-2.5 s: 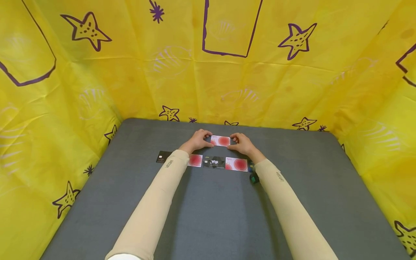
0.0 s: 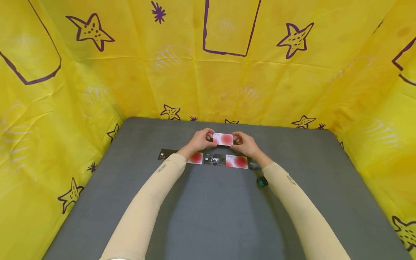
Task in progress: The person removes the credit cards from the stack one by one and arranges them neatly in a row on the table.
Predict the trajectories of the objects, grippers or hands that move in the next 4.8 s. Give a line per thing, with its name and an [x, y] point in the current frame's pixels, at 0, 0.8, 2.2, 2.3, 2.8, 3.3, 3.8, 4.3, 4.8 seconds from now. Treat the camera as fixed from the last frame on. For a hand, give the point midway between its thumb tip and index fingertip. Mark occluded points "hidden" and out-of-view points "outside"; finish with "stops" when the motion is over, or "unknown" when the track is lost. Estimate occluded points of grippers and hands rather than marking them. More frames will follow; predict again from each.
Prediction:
red and white credit card: [223, 139] [235, 146] [267, 160] [269, 161] [276, 164] [280, 164] [284, 165] stops
left hand: [214, 139] [225, 146] [257, 160] [259, 161] [265, 165] [270, 166] [272, 168] stops
right hand: [229, 141] [241, 148] [274, 161] [277, 162] [284, 165] [288, 166] [292, 167] stops

